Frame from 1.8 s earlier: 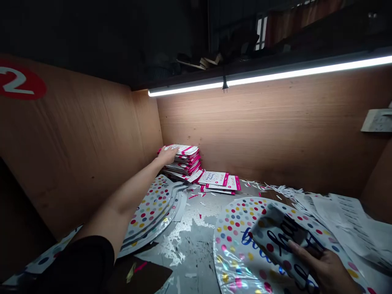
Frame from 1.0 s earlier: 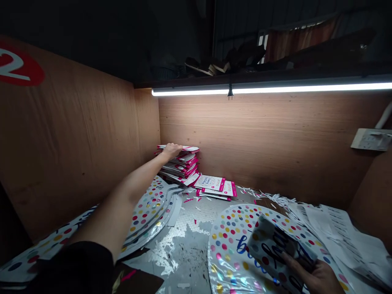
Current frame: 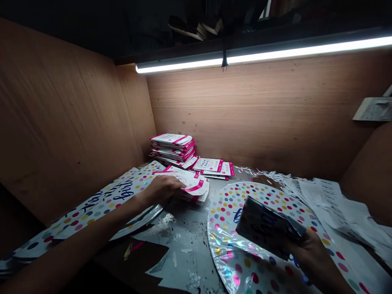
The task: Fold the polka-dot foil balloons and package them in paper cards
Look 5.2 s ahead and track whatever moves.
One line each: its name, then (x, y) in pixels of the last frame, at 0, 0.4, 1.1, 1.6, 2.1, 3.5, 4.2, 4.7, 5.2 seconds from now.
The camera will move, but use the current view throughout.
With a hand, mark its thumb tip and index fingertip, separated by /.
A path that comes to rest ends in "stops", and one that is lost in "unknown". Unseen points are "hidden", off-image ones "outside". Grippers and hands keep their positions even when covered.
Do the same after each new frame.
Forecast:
polka-dot foil balloon: (268, 227) (267, 250) (273, 240) (274, 226) (276, 233) (296, 212) (292, 220) (292, 220) (296, 223)
pink and white card sleeve: (183, 181) (223, 178) (244, 225) (237, 206) (234, 215) (235, 189) (236, 196) (234, 197) (239, 199)
small stack of pink and white card sleeves: (184, 187) (177, 175) stops
pink and white card sleeve: hidden (188, 214) (185, 196) stops
left hand: (179, 188)/(184, 189) (221, 171)/(221, 171) (264, 220)/(274, 214) (253, 209)/(259, 186) (252, 245)/(264, 209) (252, 214)/(261, 181) (255, 228)/(269, 197) (257, 223)/(274, 197) (263, 224)/(276, 197)
right hand: (274, 235)/(271, 231) (274, 249)/(264, 249) (276, 249)/(264, 239) (281, 225)/(270, 216) (284, 232)/(276, 232) (302, 213)/(300, 215) (296, 211)/(293, 208) (297, 216)/(295, 217) (296, 216)/(295, 218)

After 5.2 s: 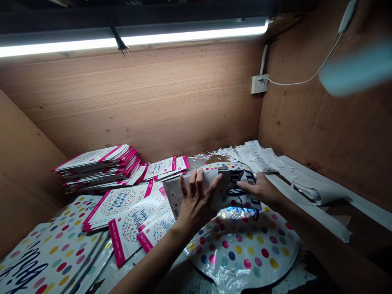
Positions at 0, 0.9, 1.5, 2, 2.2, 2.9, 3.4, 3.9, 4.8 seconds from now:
pink and white card sleeve: (194, 193) (202, 201) (210, 194) (227, 222) (230, 221) (238, 221) (233, 212) (237, 241) (226, 259)
thin white adhesive backing strip: hidden hidden hidden hidden hidden (217, 196) (234, 175) hidden hidden
left hand: (219, 203)/(220, 176) (226, 211)/(228, 182) (233, 209)/(202, 165) (222, 196)/(223, 193) (221, 197)/(221, 200) (221, 205)/(223, 203) (221, 201)/(220, 192) (218, 210)/(212, 182) (229, 237)/(216, 195)
right hand: (236, 183)/(237, 184) (225, 201)/(227, 208) (225, 190)/(227, 169) (223, 188)/(220, 187) (216, 188)/(214, 189) (221, 190)/(217, 191) (240, 171)/(240, 173) (233, 195)/(229, 191) (238, 230)/(229, 211)

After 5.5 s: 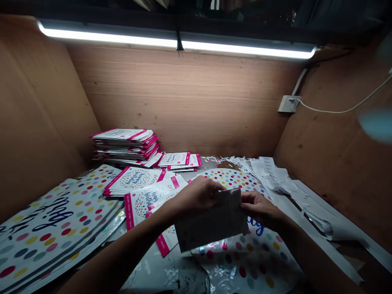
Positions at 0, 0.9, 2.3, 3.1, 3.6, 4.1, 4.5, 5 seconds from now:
polka-dot foil balloon: (248, 230) (248, 230) (248, 230) (248, 230) (231, 221) (239, 218) (236, 217) (229, 227)
pink and white card sleeve: (210, 220) (188, 166) (187, 157) (178, 159) stops
small stack of pink and white card sleeves: (136, 179) (136, 179) (148, 184) (143, 184) (145, 181) stops
pink and white card sleeve: (165, 233) (174, 216) (47, 214) stops
left hand: (218, 203)/(228, 200) (185, 207)/(177, 175) (147, 191)/(148, 178) (150, 183)/(153, 170) (206, 263)/(209, 229) (217, 231)/(215, 217) (203, 188)/(194, 183) (191, 213)/(190, 197)
right hand: (236, 207)/(233, 209) (223, 231)/(217, 216) (200, 164)/(196, 158) (239, 264)/(237, 252) (235, 247)/(242, 249) (242, 216)/(251, 227) (241, 227)/(248, 238) (233, 234)/(244, 246)

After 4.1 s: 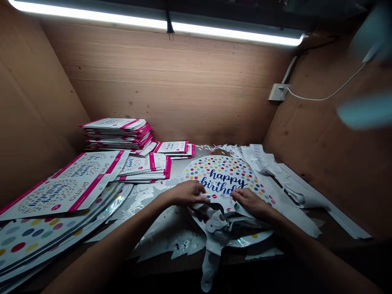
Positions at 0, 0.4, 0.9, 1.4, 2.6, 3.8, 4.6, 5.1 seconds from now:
polka-dot foil balloon: (227, 192) (225, 193) (216, 199) (218, 200) (215, 181) (211, 124) (219, 197) (209, 184)
left hand: (209, 205)/(208, 196) (197, 172)/(189, 169) (186, 192)/(184, 180) (199, 209)/(200, 210) (198, 202)/(193, 181) (198, 141)/(200, 142) (185, 214)/(190, 215) (180, 200)/(179, 181)
right hand: (231, 194)/(238, 202) (230, 202)/(236, 211) (222, 207)/(232, 216) (236, 227)/(225, 211) (240, 201)/(233, 186) (238, 193)/(246, 166) (234, 199)/(233, 201) (224, 187)/(224, 176)

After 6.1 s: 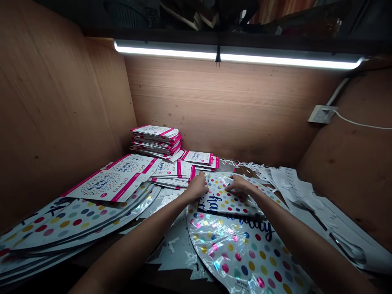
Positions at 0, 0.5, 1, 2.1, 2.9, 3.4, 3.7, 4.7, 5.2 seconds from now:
polka-dot foil balloon: (227, 196) (235, 190) (234, 233) (241, 222) (247, 267) (250, 231) (249, 213) (240, 195) (241, 201)
left hand: (209, 191)/(205, 176) (221, 165)/(218, 168) (207, 236)/(215, 236) (227, 216)/(221, 197) (241, 251)/(254, 241) (234, 244)/(244, 229) (234, 219)/(235, 211) (232, 203)/(236, 206) (230, 204)/(229, 206)
right hand: (226, 189)/(229, 180) (241, 176)/(246, 182) (255, 238)/(247, 236) (226, 222)/(227, 202) outside/(248, 282) (260, 248)/(245, 231) (260, 222)/(259, 203) (265, 198)/(262, 180) (244, 198)/(238, 195)

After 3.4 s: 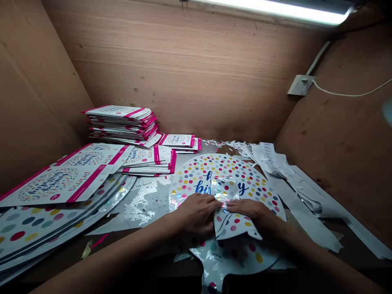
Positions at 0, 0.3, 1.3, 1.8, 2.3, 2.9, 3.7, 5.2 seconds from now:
polka-dot foil balloon: (230, 208) (230, 191) (219, 176) (221, 182) (224, 188) (212, 188) (218, 188) (236, 170)
pink and white card sleeve: (55, 184) (55, 184) (55, 184) (55, 184) (44, 186) (186, 182) (205, 178) (198, 167)
left hand: (215, 222)/(224, 207) (214, 200)/(216, 191) (211, 185)/(216, 187) (209, 186)/(210, 188) (69, 203)/(76, 183) (221, 162)/(216, 169) (231, 162)/(231, 160) (214, 185)/(221, 154)
right hand: (239, 222)/(226, 209) (239, 198)/(238, 181) (243, 176)/(242, 158) (223, 179)/(218, 176) (225, 188)/(223, 185) (217, 193)/(215, 197) (224, 199)/(222, 197) (241, 169)/(237, 166)

